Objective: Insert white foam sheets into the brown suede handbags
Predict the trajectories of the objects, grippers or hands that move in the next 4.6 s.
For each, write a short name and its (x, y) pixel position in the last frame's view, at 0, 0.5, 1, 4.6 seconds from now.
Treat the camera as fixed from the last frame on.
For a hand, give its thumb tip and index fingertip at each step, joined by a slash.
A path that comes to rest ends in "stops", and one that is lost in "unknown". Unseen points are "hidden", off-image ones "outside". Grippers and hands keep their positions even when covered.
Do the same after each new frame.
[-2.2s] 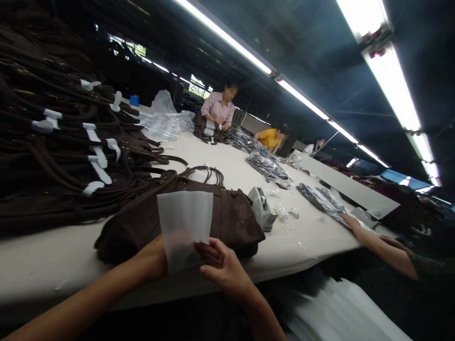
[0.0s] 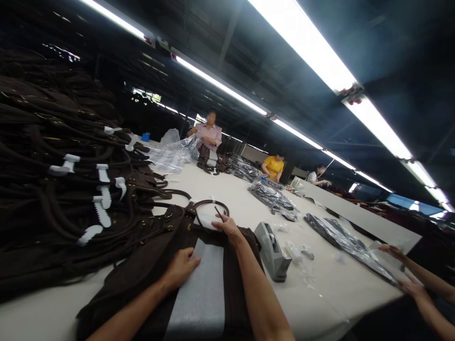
white foam sheet: (200, 286) (201, 280) (200, 276) (202, 266)
right hand: (215, 221)/(217, 214) (215, 237)/(220, 213) (210, 277)/(202, 272) (218, 308)/(228, 312)

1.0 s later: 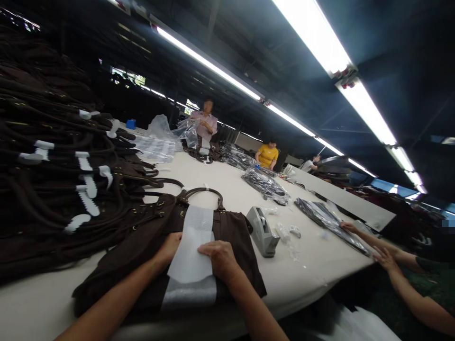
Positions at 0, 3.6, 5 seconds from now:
left hand: (199, 242)/(195, 246) (191, 225)/(190, 230) (191, 227)/(190, 230)
right hand: (203, 256)/(195, 252) (210, 281)/(219, 284) (186, 270)/(189, 247)

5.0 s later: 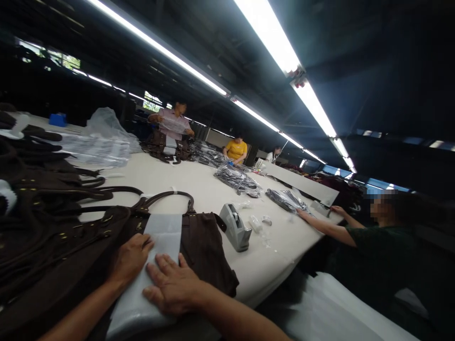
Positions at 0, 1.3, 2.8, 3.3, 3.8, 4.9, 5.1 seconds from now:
white foam sheet: (151, 267) (159, 257) hidden (155, 269) (154, 273) stops
piece of clear tape: hidden hidden (249, 240) (231, 235) hidden (168, 236) (167, 239)
left hand: (150, 240)/(150, 244) (165, 264)/(166, 247) unknown
right hand: (141, 295)/(147, 265) (242, 219)/(244, 228) (252, 239)/(253, 246) (237, 236)/(235, 239) unknown

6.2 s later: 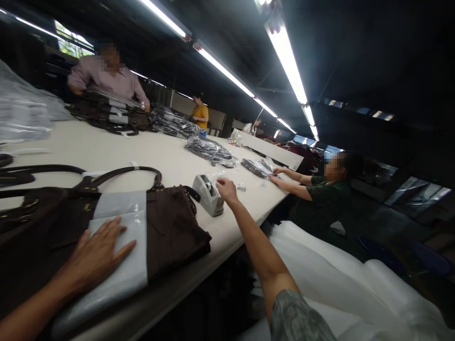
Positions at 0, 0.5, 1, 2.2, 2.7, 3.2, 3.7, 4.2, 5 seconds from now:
white foam sheet: (117, 248) (116, 247) (114, 246) (117, 256) (115, 258) (118, 253) (117, 251) (115, 250) (113, 255)
piece of clear tape: hidden hidden hidden (150, 207) (140, 210) (130, 214) (120, 217) stops
piece of clear tape: hidden hidden hidden hidden hidden hidden hidden (220, 188) (130, 215)
left hand: (126, 243)/(121, 229) (125, 242)/(120, 230) (125, 242)/(120, 231) (126, 241)/(125, 234) (115, 242)/(125, 231) (117, 241)/(128, 235) stops
right hand: (214, 186)/(212, 184) (217, 190)/(219, 197) (218, 190)/(219, 192) (148, 203)/(151, 208) unknown

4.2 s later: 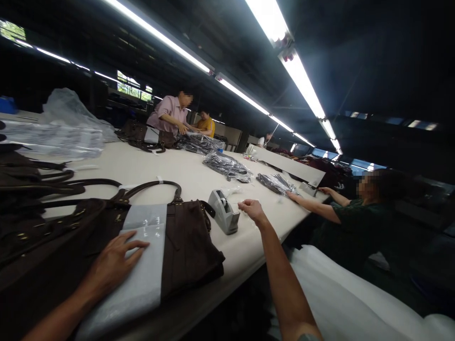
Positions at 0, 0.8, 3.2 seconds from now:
stack of brown suede handbags: (132, 254) (132, 254) (131, 269)
piece of clear tape: (235, 204) (154, 227) hidden
left hand: (140, 248)/(145, 247) (140, 252)/(148, 248) (14, 282)/outside
right hand: (237, 205)/(238, 210) (158, 219)/(159, 223) (223, 227)/(220, 227)

